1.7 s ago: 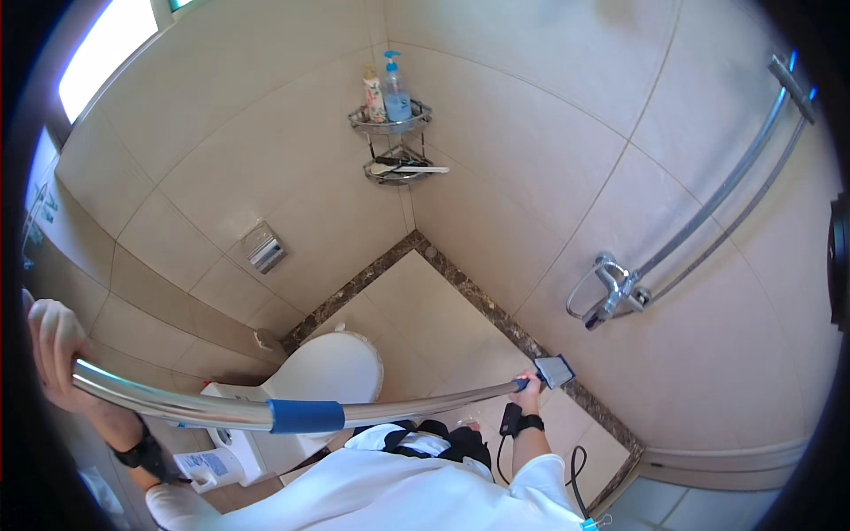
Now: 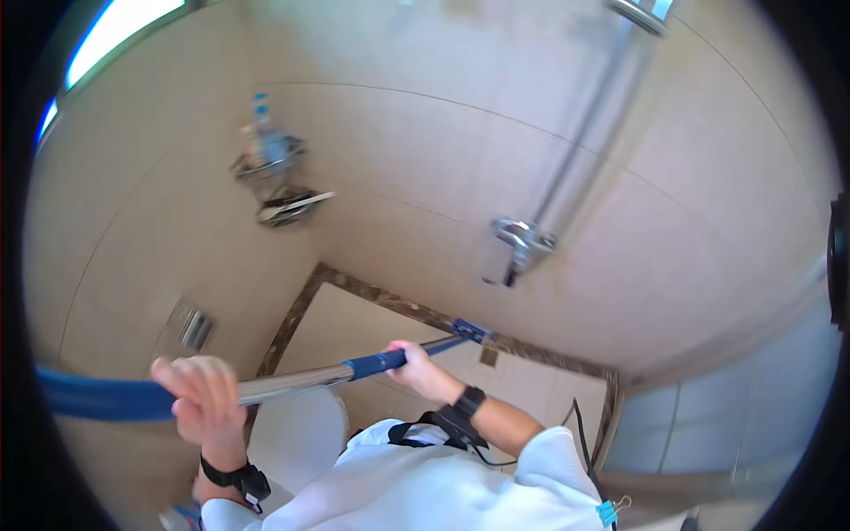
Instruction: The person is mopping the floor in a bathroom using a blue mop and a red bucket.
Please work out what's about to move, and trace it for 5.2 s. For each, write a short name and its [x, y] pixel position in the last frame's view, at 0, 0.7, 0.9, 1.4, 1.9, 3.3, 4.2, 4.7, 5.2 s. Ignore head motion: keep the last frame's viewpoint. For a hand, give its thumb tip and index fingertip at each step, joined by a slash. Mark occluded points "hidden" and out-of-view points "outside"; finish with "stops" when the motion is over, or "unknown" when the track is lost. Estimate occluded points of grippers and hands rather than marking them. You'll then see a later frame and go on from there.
blue mop with metal pole: [319, 377] [505, 340] [575, 333] [736, 359] [722, 302] [770, 309] [783, 327] [800, 357] [795, 397]
frosted glass door: [704, 418] [704, 418] [704, 418] [704, 418] [704, 418] [797, 384] [746, 422] [752, 356] [744, 304]
left hand: [175, 408]/[188, 400] [539, 309]/[523, 278] [651, 276]/[639, 271] [754, 305]/[746, 305] [728, 329]/[720, 327] [766, 325]/[762, 320] [777, 345]/[773, 341] [793, 373]/[789, 365] [788, 417]/[783, 409]
right hand: [393, 342]/[395, 345] [536, 363]/[532, 363] [569, 372]/[564, 370] [638, 408]/[628, 402] [710, 474]/[724, 472] [712, 446]/[733, 444] [733, 409]/[746, 403] [698, 460]/[705, 453] [669, 484]/[673, 478]

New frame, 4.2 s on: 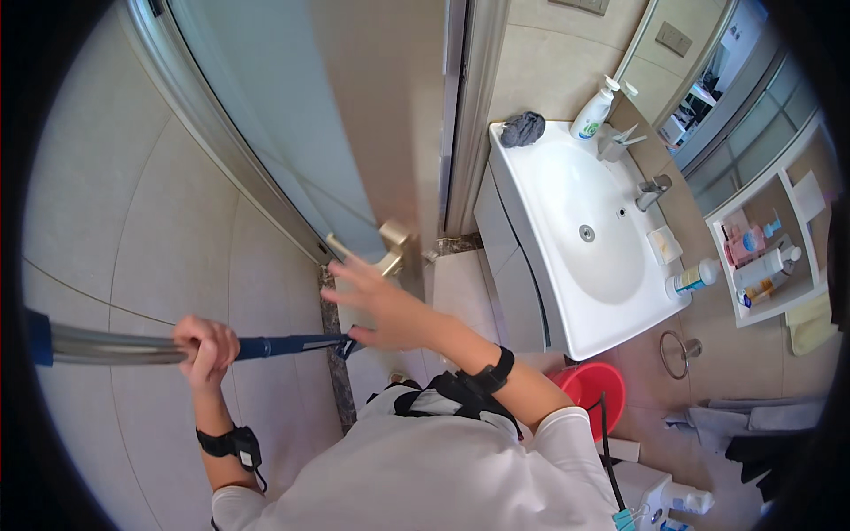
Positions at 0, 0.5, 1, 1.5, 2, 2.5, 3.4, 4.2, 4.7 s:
blue mop with metal pole: [166, 350] [189, 352] [302, 263] [313, 109] [371, 51] [399, 20] [471, 18] [475, 31] [491, 21]
frosted glass door: [332, 146] [222, 189] [167, 237] [167, 237] [167, 237] [167, 237] hidden hidden hidden
left hand: [206, 342]/[205, 346] [249, 355]/[238, 363] [384, 268]/[355, 284] [366, 121]/[352, 133] [385, 29]/[378, 32] outside/[398, 5] outside/[447, 3] [444, 8]/[449, 12] outside/[462, 10]
right hand: [360, 323]/[335, 291] [454, 314]/[439, 303] [491, 323]/[477, 309] [402, 226]/[400, 175] [383, 140]/[389, 125] [388, 94]/[397, 88] [424, 80]/[433, 79] [432, 79]/[440, 77] [439, 68]/[452, 64]

